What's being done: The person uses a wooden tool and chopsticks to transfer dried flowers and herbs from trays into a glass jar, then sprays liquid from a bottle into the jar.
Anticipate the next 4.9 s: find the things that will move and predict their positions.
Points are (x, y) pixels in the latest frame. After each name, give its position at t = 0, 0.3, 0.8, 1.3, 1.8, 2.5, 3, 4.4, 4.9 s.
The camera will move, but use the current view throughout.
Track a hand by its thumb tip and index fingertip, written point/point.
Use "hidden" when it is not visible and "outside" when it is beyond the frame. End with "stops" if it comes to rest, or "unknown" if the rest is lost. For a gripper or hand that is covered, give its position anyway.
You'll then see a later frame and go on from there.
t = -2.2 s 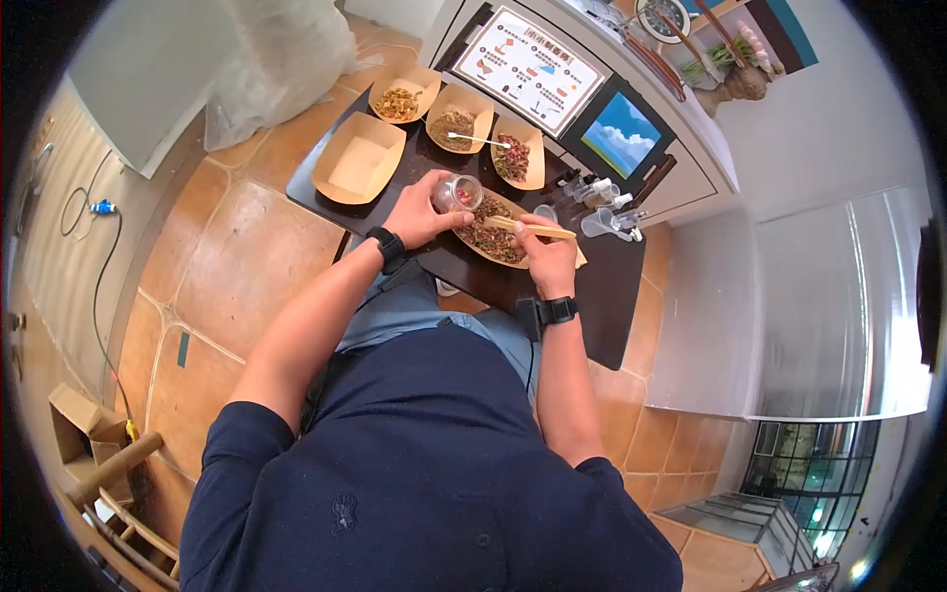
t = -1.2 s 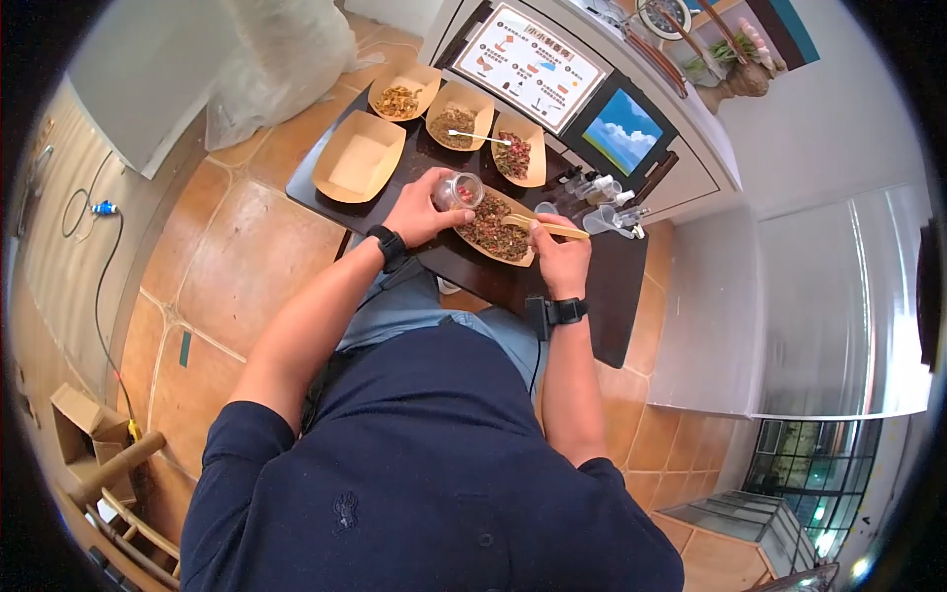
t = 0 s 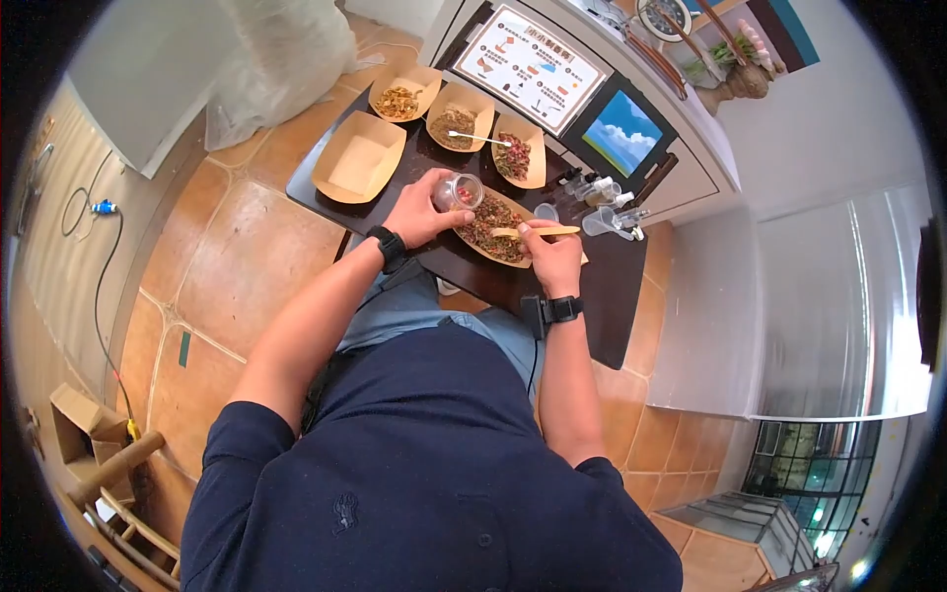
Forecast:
wooden tongs: (536, 231) (557, 224) (552, 228) (537, 227) (539, 227) (548, 230) (530, 224) (544, 219) (549, 212)
right hand: (522, 225)/(524, 223) (545, 218)/(549, 214) (540, 221)/(542, 220) (532, 220)/(532, 219) (526, 223)/(527, 221) (535, 225)/(538, 224) (518, 218)/(519, 215) (538, 212)/(537, 208) (554, 208)/(550, 202)

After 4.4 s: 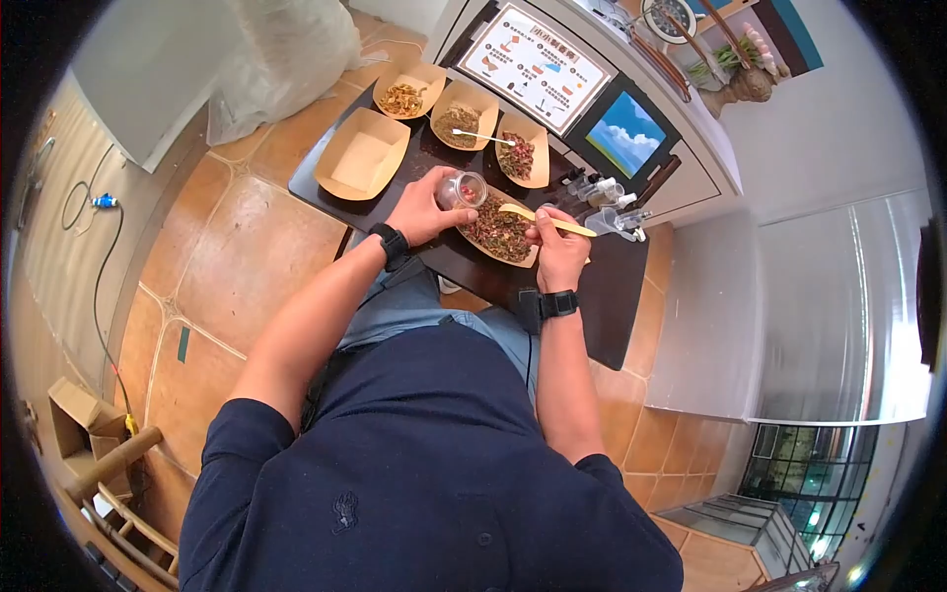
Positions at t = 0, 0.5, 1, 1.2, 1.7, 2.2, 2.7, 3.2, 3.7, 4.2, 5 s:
right hand: (541, 212)/(541, 208) (558, 208)/(553, 202) (542, 196)/(537, 190) (553, 197)/(550, 192) (553, 218)/(553, 217) (534, 219)/(533, 219) (536, 217)/(536, 215) (562, 206)/(559, 200) (546, 194)/(544, 189) (541, 217)/(540, 215) (534, 219)/(534, 216)

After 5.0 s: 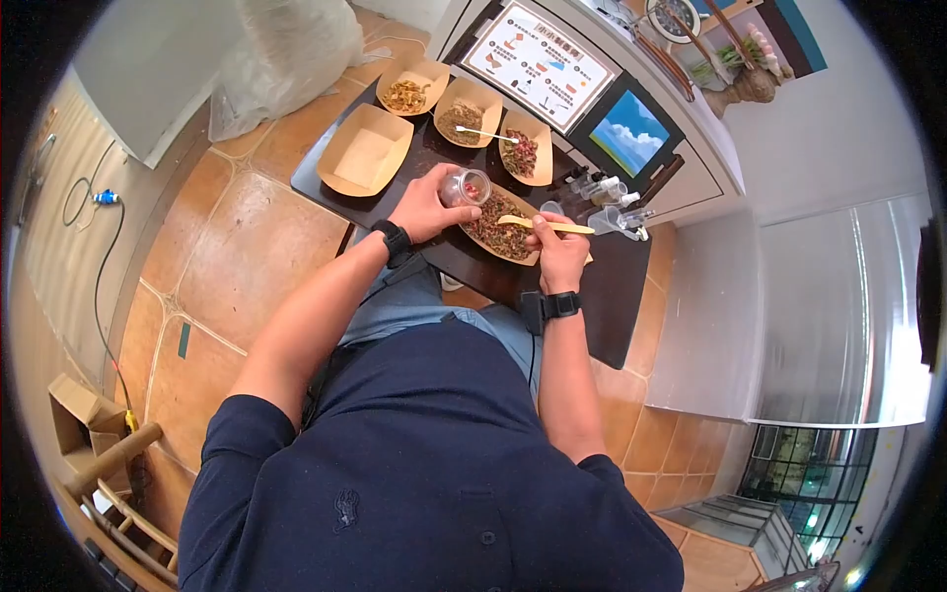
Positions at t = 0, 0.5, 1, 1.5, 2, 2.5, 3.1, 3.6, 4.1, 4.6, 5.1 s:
wooden tongs: (546, 225) (543, 227) (555, 221) (550, 222) (541, 226) (537, 227) (558, 216) (546, 199) (557, 212) (538, 221) (539, 221)
right hand: (537, 217)/(538, 213) (536, 218)/(536, 215) (548, 213)/(548, 210) (541, 214)/(541, 211) (531, 218)/(532, 214) (528, 218)/(529, 215) (554, 207)/(554, 202) (543, 189)/(541, 184) (550, 202)/(550, 198) (529, 214)/(529, 210) (530, 212)/(530, 209)

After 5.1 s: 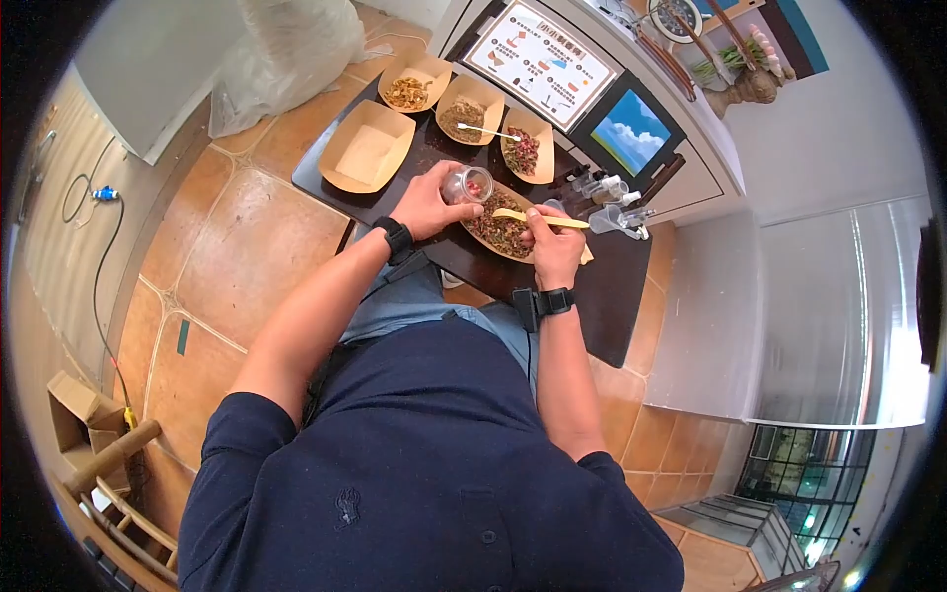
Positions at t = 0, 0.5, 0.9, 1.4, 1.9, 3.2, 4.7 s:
wooden tongs: (540, 219) (543, 219) (534, 218) (542, 219) (559, 211) (527, 225) (553, 227)
right hand: (532, 210)/(532, 207) (534, 209)/(533, 206) (525, 211)/(526, 208) (531, 210)/(530, 207) (556, 202)/(553, 197) (518, 217)/(519, 217) (543, 219)/(544, 219)

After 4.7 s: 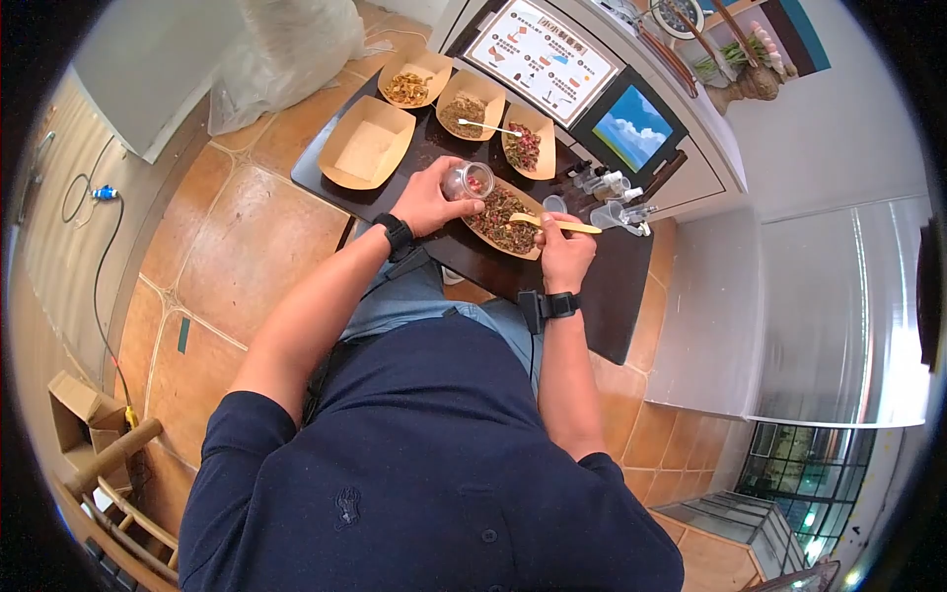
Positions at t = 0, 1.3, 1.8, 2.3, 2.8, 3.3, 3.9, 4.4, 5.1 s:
wooden tongs: (555, 223) (573, 212) (557, 191) (564, 198) (560, 223) (558, 221) (556, 225) (559, 225) (556, 217)
right hand: (545, 215)/(546, 215) (566, 203)/(566, 200) (551, 180)/(551, 177) (556, 186)/(556, 183) (553, 213)/(553, 212) (551, 213)/(550, 211) (550, 215)/(550, 216) (552, 215)/(552, 213) (551, 207)/(551, 204)

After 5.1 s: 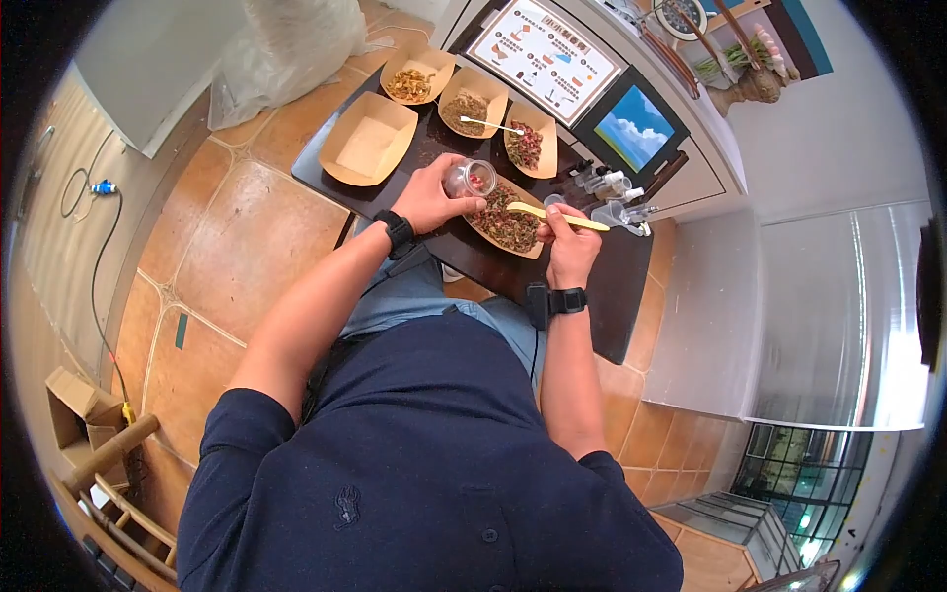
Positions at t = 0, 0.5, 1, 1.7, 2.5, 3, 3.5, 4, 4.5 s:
wooden tongs: (558, 216) (554, 212) (533, 218) (534, 215) (562, 217) (555, 210) (554, 211) (563, 211) (564, 204)
right hand: (553, 206)/(553, 203) (548, 202)/(547, 199) (522, 211)/(522, 209) (521, 211)/(522, 206) (550, 205)/(552, 205) (548, 201)/(547, 204) (546, 201)/(545, 205) (555, 199)/(552, 200) (563, 194)/(560, 190)

